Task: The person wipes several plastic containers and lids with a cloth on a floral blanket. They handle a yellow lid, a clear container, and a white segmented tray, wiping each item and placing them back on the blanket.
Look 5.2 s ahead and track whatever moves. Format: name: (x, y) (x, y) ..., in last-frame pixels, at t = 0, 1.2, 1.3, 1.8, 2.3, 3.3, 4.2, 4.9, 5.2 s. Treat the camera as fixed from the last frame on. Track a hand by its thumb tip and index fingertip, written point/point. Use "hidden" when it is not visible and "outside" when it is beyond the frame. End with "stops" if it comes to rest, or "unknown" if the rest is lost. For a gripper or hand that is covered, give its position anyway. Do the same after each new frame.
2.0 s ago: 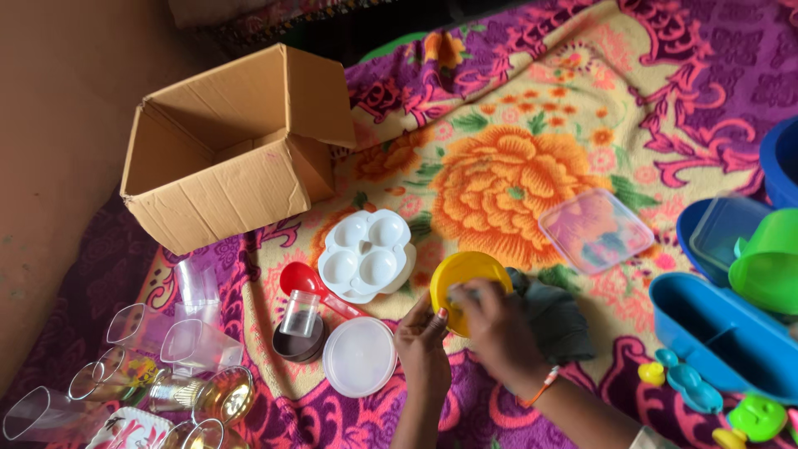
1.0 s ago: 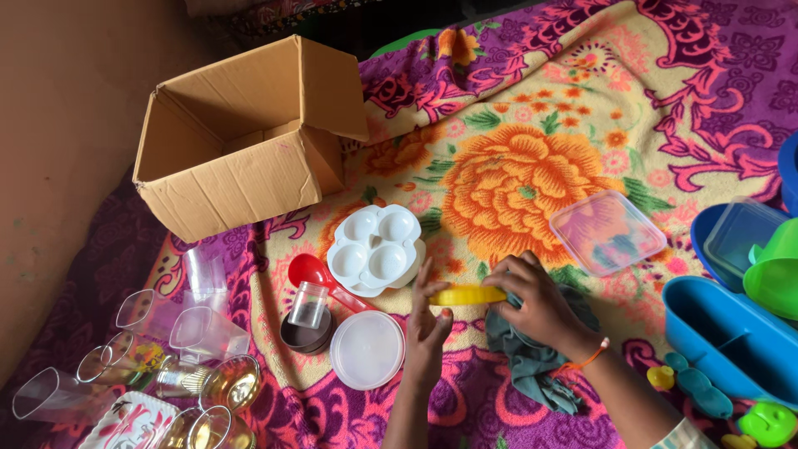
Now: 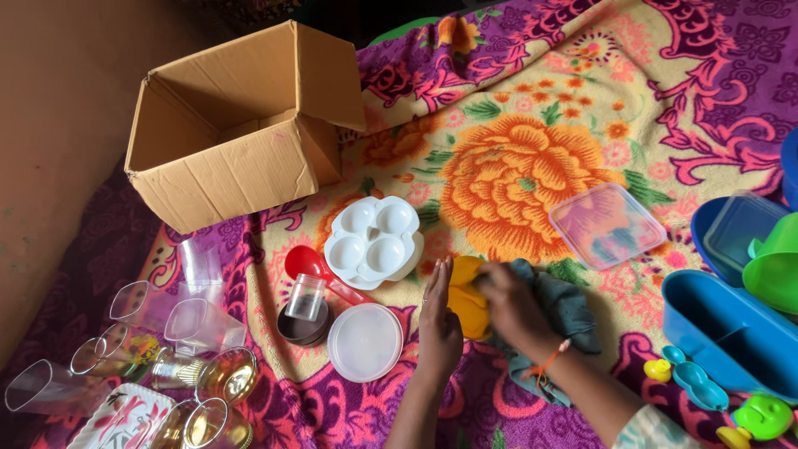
yellow round lid: (465, 297) (375, 316) (364, 324) (356, 327) stops
teal cloth: (556, 319) (562, 310) (565, 308) (571, 318) (553, 308) (568, 291) (572, 292) (555, 293) (562, 294)
clear square plastic lid: (607, 226) (607, 226) (607, 226) (607, 226) (605, 225) (499, 297) (486, 299) (471, 287) (475, 293)
left hand: (445, 319)/(446, 261) (416, 339)/(406, 330) (403, 347)/(394, 337) (415, 355)/(391, 332) (554, 308)/(541, 284) (468, 278)/(463, 250) (471, 266)/(473, 253) (442, 263)/(455, 264) (455, 270)/(465, 265)
right hand: (486, 295)/(476, 286) (479, 298)/(471, 291) (480, 297)/(472, 292) (500, 282)/(491, 274) (574, 258)/(579, 255) (603, 219)/(636, 215) (512, 278)/(502, 264) (494, 323)/(483, 307) (492, 296)/(486, 273)

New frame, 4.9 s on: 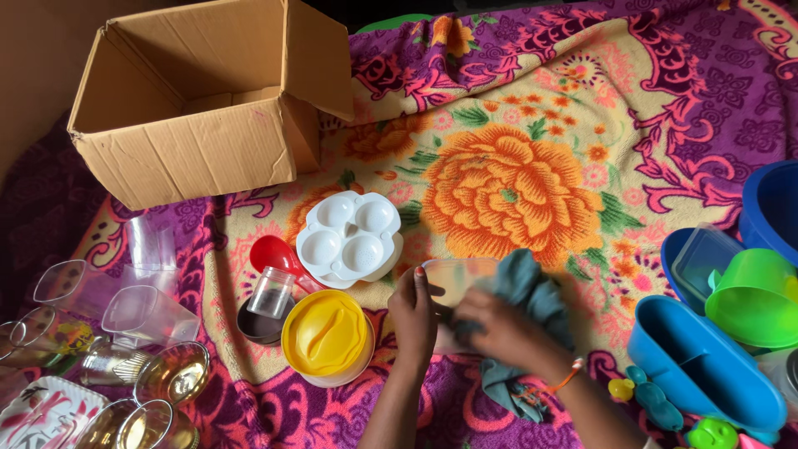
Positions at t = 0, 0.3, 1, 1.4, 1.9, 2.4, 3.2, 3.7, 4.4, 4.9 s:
teal cloth: (531, 306) (541, 308) (518, 314) (542, 313) (550, 316) (554, 321) (516, 349) (523, 326) (538, 317) (550, 321)
clear square plastic lid: (459, 297) (462, 304) (457, 286) (460, 302) (456, 297) (472, 306) (439, 272) (469, 287) (478, 277) (499, 272)
left hand: (420, 267)/(431, 268) (433, 275)/(441, 270) (411, 270)/(422, 268) (430, 277)/(436, 272) (419, 273)/(426, 264) (442, 283)/(444, 272) (399, 273)/(403, 255) (429, 275)/(426, 252) (435, 277)/(441, 251) (464, 309)/(446, 256)
right hand: (467, 333)/(457, 316) (469, 305)/(465, 280) (447, 349)/(447, 333) (471, 298)/(473, 284) (485, 295)/(485, 281) (488, 286)/(489, 268) (466, 317)/(465, 281) (549, 249)/(546, 243) (467, 308)/(458, 276) (491, 306)/(475, 279)

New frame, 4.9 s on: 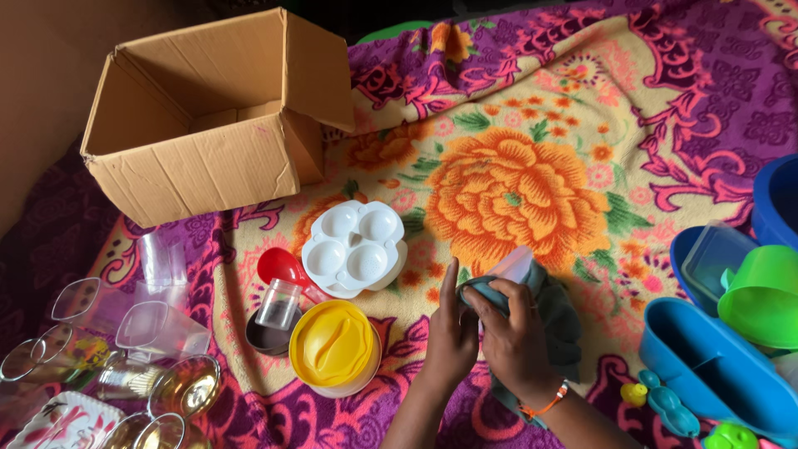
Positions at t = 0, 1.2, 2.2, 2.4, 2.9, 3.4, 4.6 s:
teal cloth: (554, 324) (558, 317) (515, 333) (521, 329) (515, 333) (550, 332) (512, 345)
clear square plastic lid: (501, 277) (512, 268) (498, 275) (500, 271) (494, 279) (472, 296) (454, 286)
left hand: (470, 314)/(450, 262) (483, 307)/(478, 285) (474, 318)/(491, 284) (475, 317)/(487, 284) (471, 310)/(473, 279) (451, 299)/(441, 268) (407, 287)/(395, 263)
right hand: (495, 310)/(477, 284) (502, 304)/(483, 284) (517, 274)/(511, 247) (516, 269)/(514, 244) (524, 270)/(516, 244) (509, 286)/(501, 249) (500, 287)/(501, 258)

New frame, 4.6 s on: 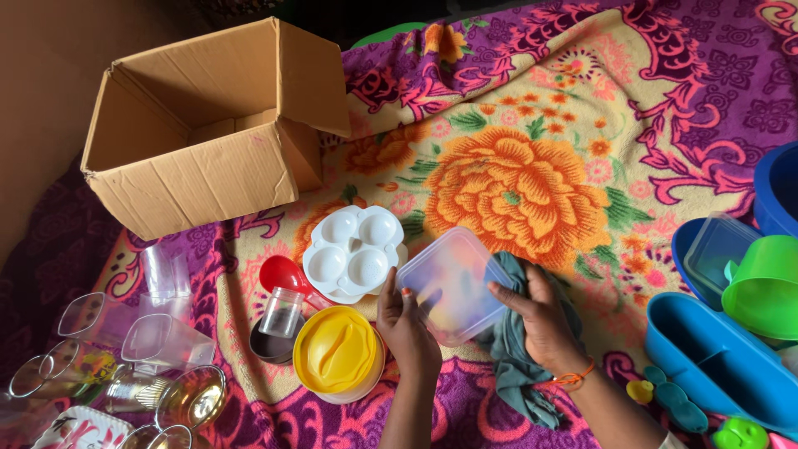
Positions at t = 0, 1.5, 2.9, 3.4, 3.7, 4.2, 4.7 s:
teal cloth: (514, 343) (553, 326) (536, 326) (530, 321) (543, 322) (540, 320) (535, 351)
clear square plastic lid: (454, 286) (482, 287) (456, 278) (449, 279) (449, 283) (456, 272) (444, 290)
left hand: (407, 288)/(395, 265) (457, 296)/(456, 269) (415, 290)/(407, 264) (433, 306)/(425, 272) (430, 312)/(424, 273) (438, 313)/(434, 270) (411, 305)/(404, 268)
right hand: (500, 286)/(500, 256) (481, 304)/(470, 278) (454, 342)/(441, 325) (459, 338)/(447, 313) (473, 311)/(466, 294) (466, 310)/(461, 290) (509, 283)/(508, 266)

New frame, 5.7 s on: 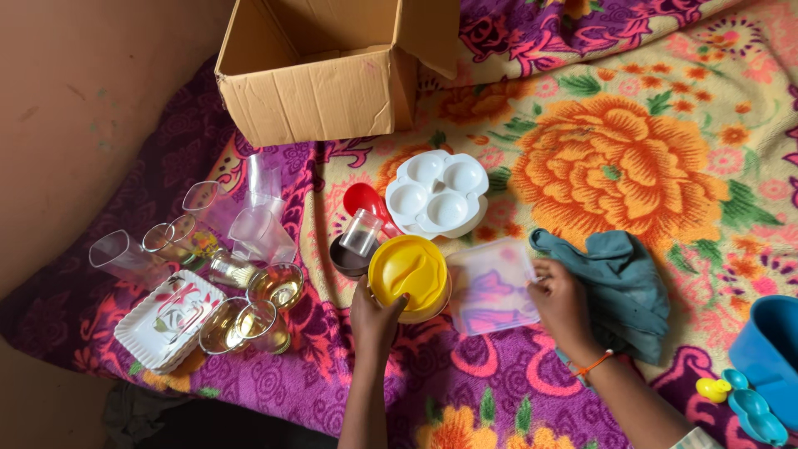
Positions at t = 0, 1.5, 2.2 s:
yellow round lid: (408, 273) (473, 291) (409, 268)
clear square plastic lid: (494, 287) (461, 335) hidden
left hand: (407, 296)/(377, 274) (457, 303)/(413, 264) (389, 272)/(372, 249)
right hand: (529, 284)/(534, 264) (495, 296)/(496, 274) (437, 269)/(465, 225)

